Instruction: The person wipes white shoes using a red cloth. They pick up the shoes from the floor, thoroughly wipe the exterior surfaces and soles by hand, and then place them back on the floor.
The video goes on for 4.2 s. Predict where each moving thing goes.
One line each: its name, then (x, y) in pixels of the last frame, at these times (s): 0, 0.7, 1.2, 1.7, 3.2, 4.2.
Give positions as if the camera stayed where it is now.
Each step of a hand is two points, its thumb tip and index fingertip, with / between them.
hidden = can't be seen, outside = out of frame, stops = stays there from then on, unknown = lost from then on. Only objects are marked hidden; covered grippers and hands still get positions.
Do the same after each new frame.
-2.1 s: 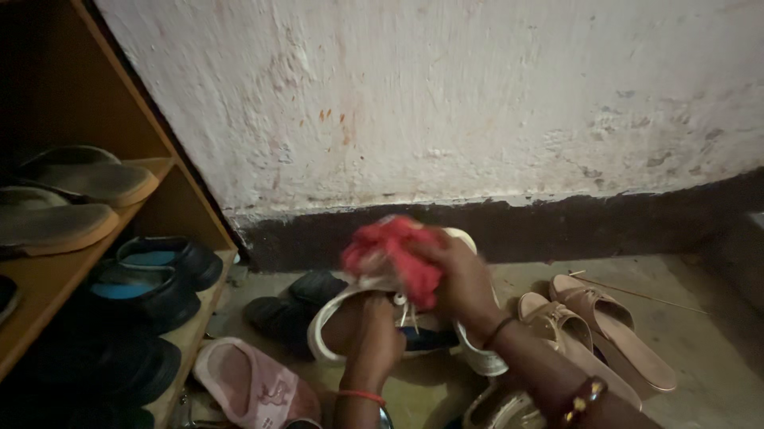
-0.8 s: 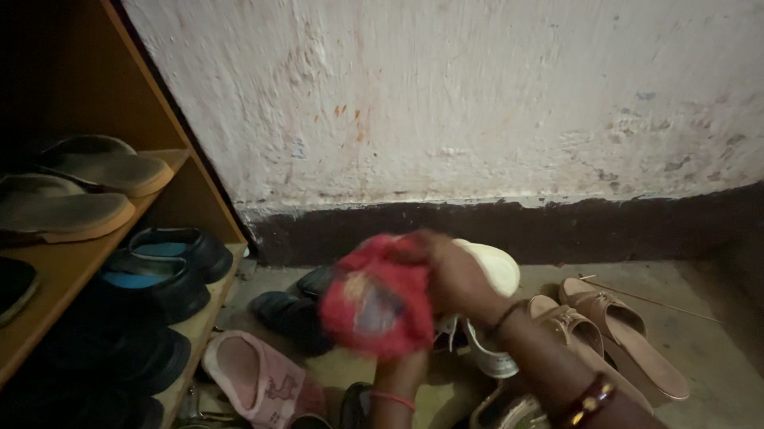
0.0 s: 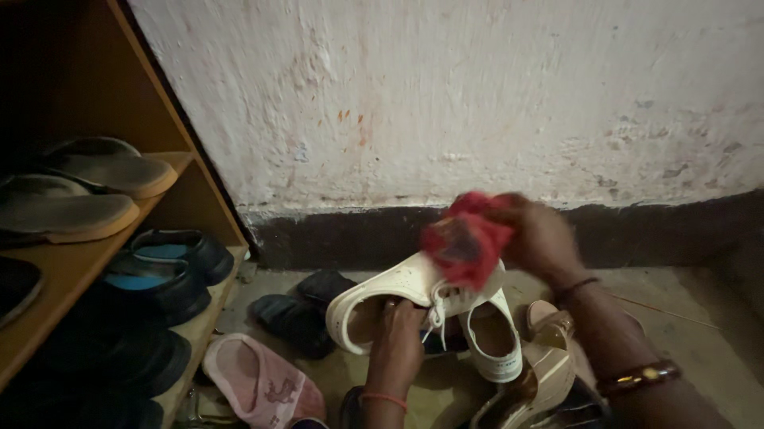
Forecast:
white lace-up sneaker: (412, 292) (412, 285) (416, 279) (422, 281) (423, 285) (425, 278)
red cloth: (467, 240) (460, 252) (459, 251) (455, 244) (408, 264) (470, 235)
left hand: (411, 316)/(417, 309) (416, 308)/(418, 300) (421, 311)/(425, 306) (430, 313)/(432, 309) (429, 314)/(426, 304) (430, 316)/(435, 306)
right hand: (485, 232)/(479, 213) (471, 273)/(446, 227) (473, 289)/(449, 216) (475, 263)/(456, 225) (414, 291)/(404, 255) (482, 272)/(470, 224)

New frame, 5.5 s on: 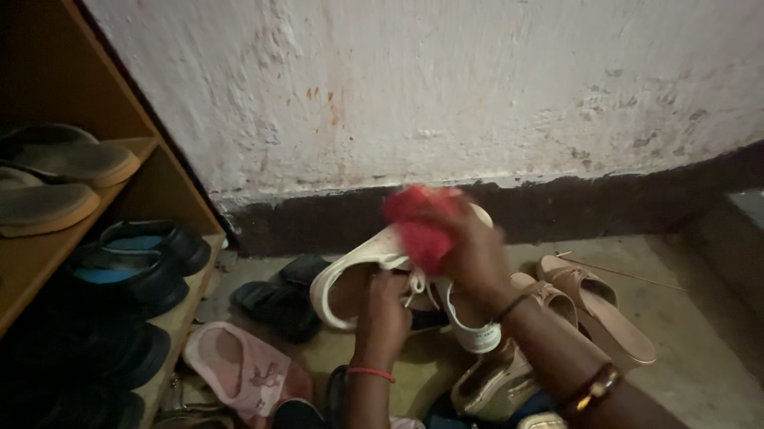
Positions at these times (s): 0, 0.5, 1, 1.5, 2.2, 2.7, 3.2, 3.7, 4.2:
white lace-up sneaker: (392, 257) (404, 246) (408, 270) (372, 280) (390, 281) (374, 282) (362, 281) (385, 285) (396, 284)
red cloth: (423, 223) (450, 192) (426, 207) (371, 273) (382, 249) (382, 263) (382, 279) (388, 256) (394, 243)
left hand: (392, 300)/(405, 284) (403, 296)/(408, 270) (410, 290)/(402, 248) (342, 280)/(348, 251) (356, 269)/(360, 246) (341, 265)/(341, 247) (321, 262)/(330, 245) (336, 258)/(348, 244) (350, 256)/(362, 241)
right hand: (425, 261)/(417, 208) (453, 221)/(448, 176) (414, 239)/(424, 194) (375, 298)/(365, 262) (386, 280)/(378, 240) (385, 289)/(372, 255) (393, 302)/(371, 266) (399, 273)/(386, 236) (396, 255)/(393, 221)

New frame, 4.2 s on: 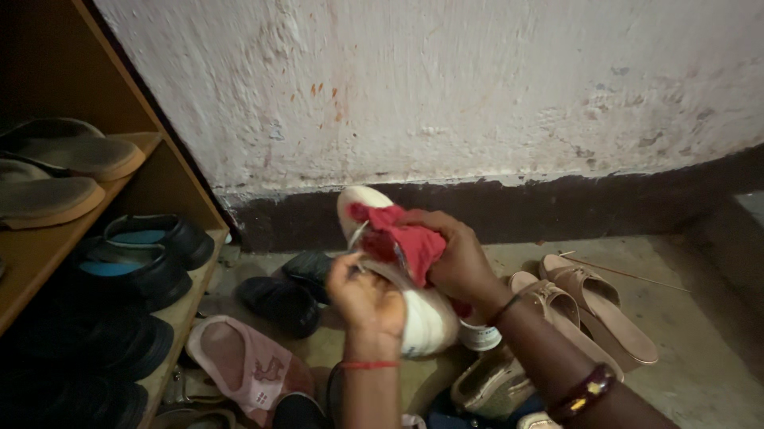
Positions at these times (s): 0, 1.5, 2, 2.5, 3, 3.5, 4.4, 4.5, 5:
white lace-up sneaker: (400, 281) (382, 269) (399, 274) (397, 263) (401, 274) (407, 276) (380, 305) (382, 309) (388, 313)
red cloth: (399, 241) (435, 233) (450, 222) (439, 197) (414, 200) (423, 214) (359, 261) (361, 253) (363, 260)
left hand: (354, 253)/(366, 237) (323, 258)/(343, 239) (408, 254)/(423, 252) (368, 233)/(383, 219) (348, 220)/(395, 208) (340, 226)/(403, 221) (292, 234)/(347, 210) (298, 233)/(350, 211) (307, 238)/(354, 215)
right hand: (401, 252)/(398, 219) (438, 230)/(427, 214) (476, 216)/(439, 219) (447, 189)/(448, 165) (417, 220)/(416, 181) (429, 235)/(422, 193) (364, 294)/(355, 256) (370, 286)/(362, 246) (370, 294)/(360, 250)

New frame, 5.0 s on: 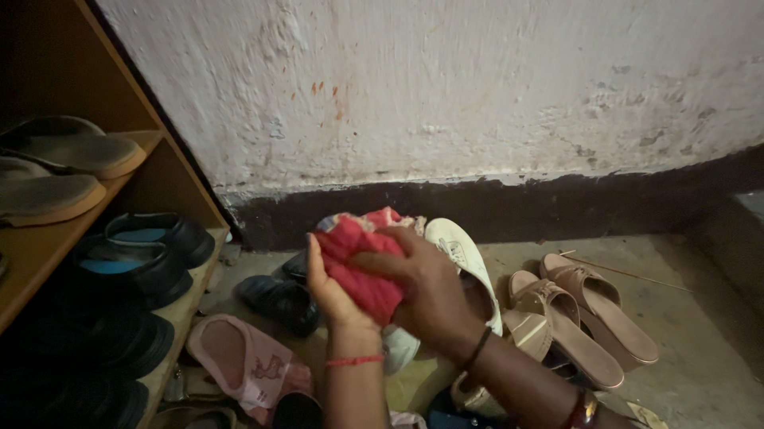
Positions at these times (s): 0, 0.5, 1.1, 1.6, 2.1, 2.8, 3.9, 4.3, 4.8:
white lace-up sneaker: (388, 312) (392, 310) (394, 314) (358, 264) (354, 259) (360, 262) (358, 263) (367, 277) (351, 266)
red cloth: (363, 260) (374, 250) (364, 252) (405, 321) (403, 291) (409, 299) (405, 284) (385, 251) (395, 283)
left hand: (307, 237)/(354, 215) (316, 233)/(376, 205) (315, 236)/(361, 212) (265, 245)/(338, 222) (272, 245)/(340, 225) (281, 246)/(345, 226) (279, 249)/(339, 231) (285, 251)/(343, 231) (278, 253)/(333, 234)
right hand: (370, 293)/(360, 249) (378, 285)/(369, 245) (364, 283)/(364, 239) (397, 343)/(394, 306) (395, 313)/(399, 279) (405, 326)/(407, 285) (405, 314)/(407, 271) (390, 282)/(397, 244) (393, 310)/(395, 269)

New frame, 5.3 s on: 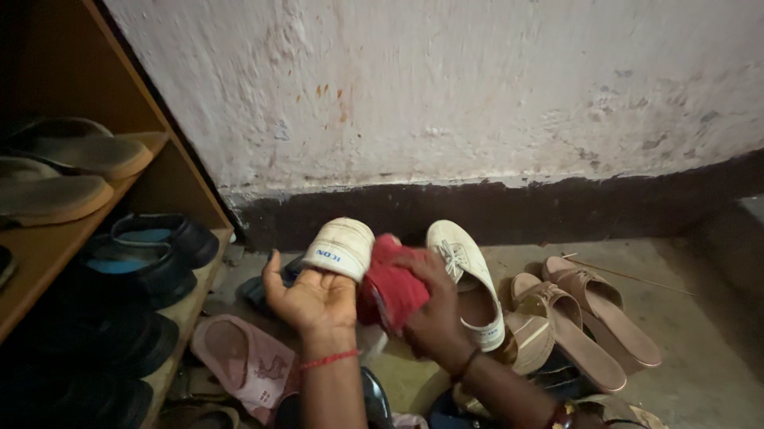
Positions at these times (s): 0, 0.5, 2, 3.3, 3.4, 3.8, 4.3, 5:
white lace-up sneaker: (346, 265) (343, 269) (394, 333) (404, 343) (418, 341) (404, 354) (400, 338) (391, 343)
red cloth: (394, 284) (392, 305) (364, 264) (388, 256) (413, 235) (378, 259) (389, 242) (374, 271)
left hand: (270, 254)/(328, 235) (267, 257)/(322, 238) (360, 256)/(364, 253) (359, 251)/(369, 252) (389, 258)/(395, 273) (365, 257)/(374, 254) (373, 259)/(381, 267) (343, 259)/(357, 257)
right hand: (386, 305)/(391, 267) (387, 326)/(387, 285) (376, 296)/(373, 249) (384, 283)/(384, 242) (418, 255)/(419, 215) (378, 288)/(383, 247) (386, 270)/(393, 235) (380, 308)/(374, 273)

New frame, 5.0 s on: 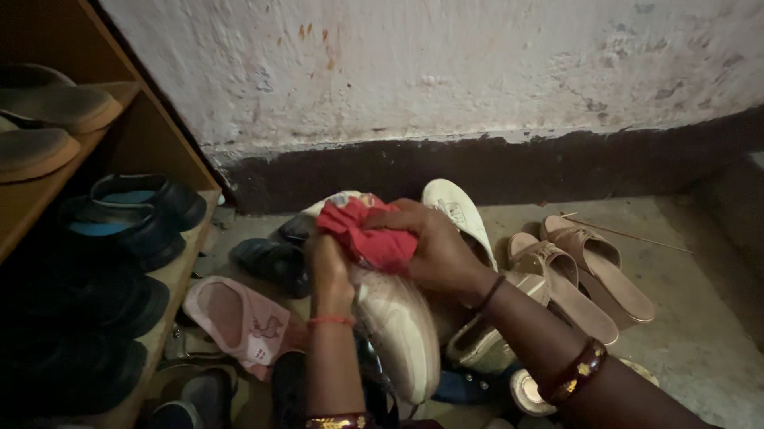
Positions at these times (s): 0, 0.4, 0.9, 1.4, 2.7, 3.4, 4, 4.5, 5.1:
white lace-up sneaker: (387, 304) (405, 314) (411, 311) (413, 305) (412, 308) (404, 301) (399, 301) (412, 304) (406, 301)
red cloth: (368, 230) (398, 208) (411, 194) (406, 196) (398, 195) (380, 221) (385, 237) (387, 221) (393, 235)
left hand: (336, 220)/(351, 218) (375, 226)/(382, 241) (381, 229)/(385, 241) (373, 230)/(380, 243) (372, 229)/(380, 234) (357, 231)/(363, 225) (343, 225)/(351, 219) (354, 226)/(366, 228) (346, 229)/(362, 225)
right hand: (374, 267)/(368, 232) (394, 227)/(393, 193) (416, 205)/(419, 172) (411, 208)/(413, 170) (405, 202)/(407, 171) (385, 249)/(380, 213) (396, 252)/(383, 225) (399, 235)/(390, 205) (409, 251)/(394, 225)

